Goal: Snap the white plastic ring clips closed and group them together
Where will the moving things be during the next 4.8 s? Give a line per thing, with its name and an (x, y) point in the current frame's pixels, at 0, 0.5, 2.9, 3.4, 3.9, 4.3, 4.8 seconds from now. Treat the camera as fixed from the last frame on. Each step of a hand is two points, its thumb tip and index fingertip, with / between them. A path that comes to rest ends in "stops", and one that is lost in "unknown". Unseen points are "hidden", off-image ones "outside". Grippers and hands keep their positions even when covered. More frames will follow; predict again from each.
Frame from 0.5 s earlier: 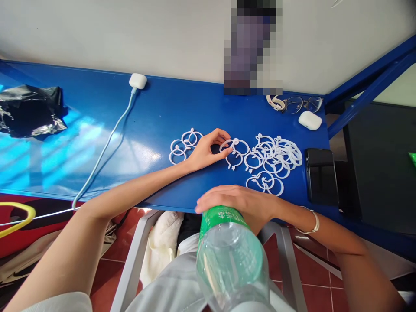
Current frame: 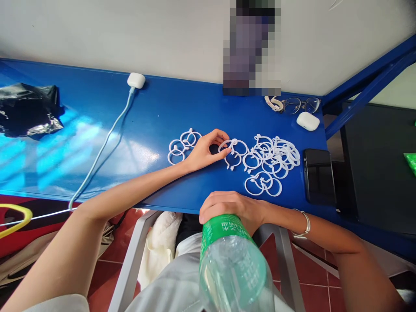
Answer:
clear plastic bottle with green label: (232, 258) (232, 249) (231, 244) stops
left hand: (234, 149)/(230, 140) (233, 149)/(230, 141) (232, 150)/(230, 141) (231, 150)/(229, 141) (232, 149)/(229, 141) (232, 149)/(229, 141) (225, 137)/(225, 146)
right hand: (222, 257)/(203, 226) (247, 267)/(204, 205) unknown

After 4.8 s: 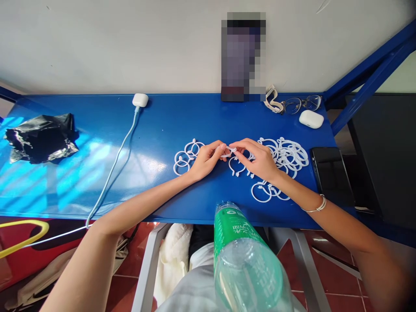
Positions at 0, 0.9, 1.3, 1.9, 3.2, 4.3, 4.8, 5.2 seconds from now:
left hand: (227, 146)/(229, 154) (236, 160)/(233, 147) (235, 161)/(233, 148) (235, 162)/(233, 150) unknown
right hand: (236, 151)/(230, 149) (236, 149)/(232, 149) (236, 150)/(233, 150) (235, 151)/(236, 153) (236, 151)/(238, 156) (235, 152)/(232, 151) stops

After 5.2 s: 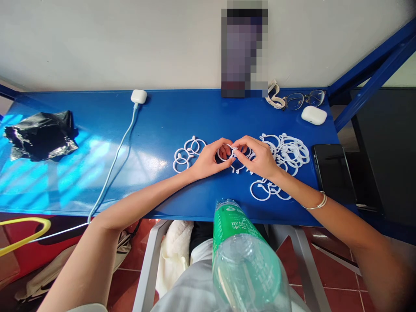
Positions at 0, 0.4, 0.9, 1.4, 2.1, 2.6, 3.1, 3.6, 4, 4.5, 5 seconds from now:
left hand: (235, 159)/(234, 148) (235, 158)/(236, 147) (236, 159)/(236, 149) (235, 159)/(236, 149) (237, 156)/(240, 144) (231, 147)/(230, 160) (230, 145)/(235, 148) (239, 160)/(237, 147) (238, 158)/(239, 142) (236, 158)/(236, 144) (236, 157)/(233, 146)

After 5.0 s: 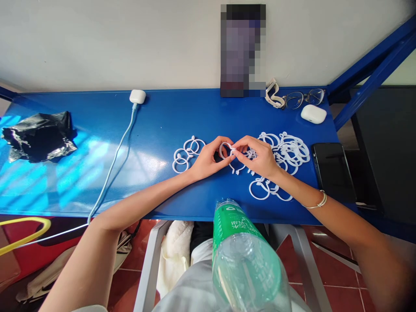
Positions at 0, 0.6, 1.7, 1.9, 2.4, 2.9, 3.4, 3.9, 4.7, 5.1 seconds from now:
white plastic ring clip: (227, 152) (226, 152) (226, 152) (226, 152) (226, 152) (229, 158) (232, 154) (232, 158) (232, 162) (233, 162)
left hand: (235, 157)/(233, 146) (236, 158)/(234, 147) (237, 158)/(234, 146) (236, 157)/(234, 146) (237, 157)/(234, 147) (235, 151)/(230, 155) (233, 152)/(230, 154) (234, 156)/(230, 166) (237, 164)/(233, 172) (236, 164)/(234, 171)
right hand: (235, 150)/(233, 150) (234, 151)/(236, 154) (236, 150)/(236, 155) (236, 150)/(236, 155) (236, 150)/(236, 155) (235, 149)/(231, 148) (234, 150)/(230, 144) (233, 156)/(233, 153) (233, 161)/(235, 165) (234, 161)/(235, 161)

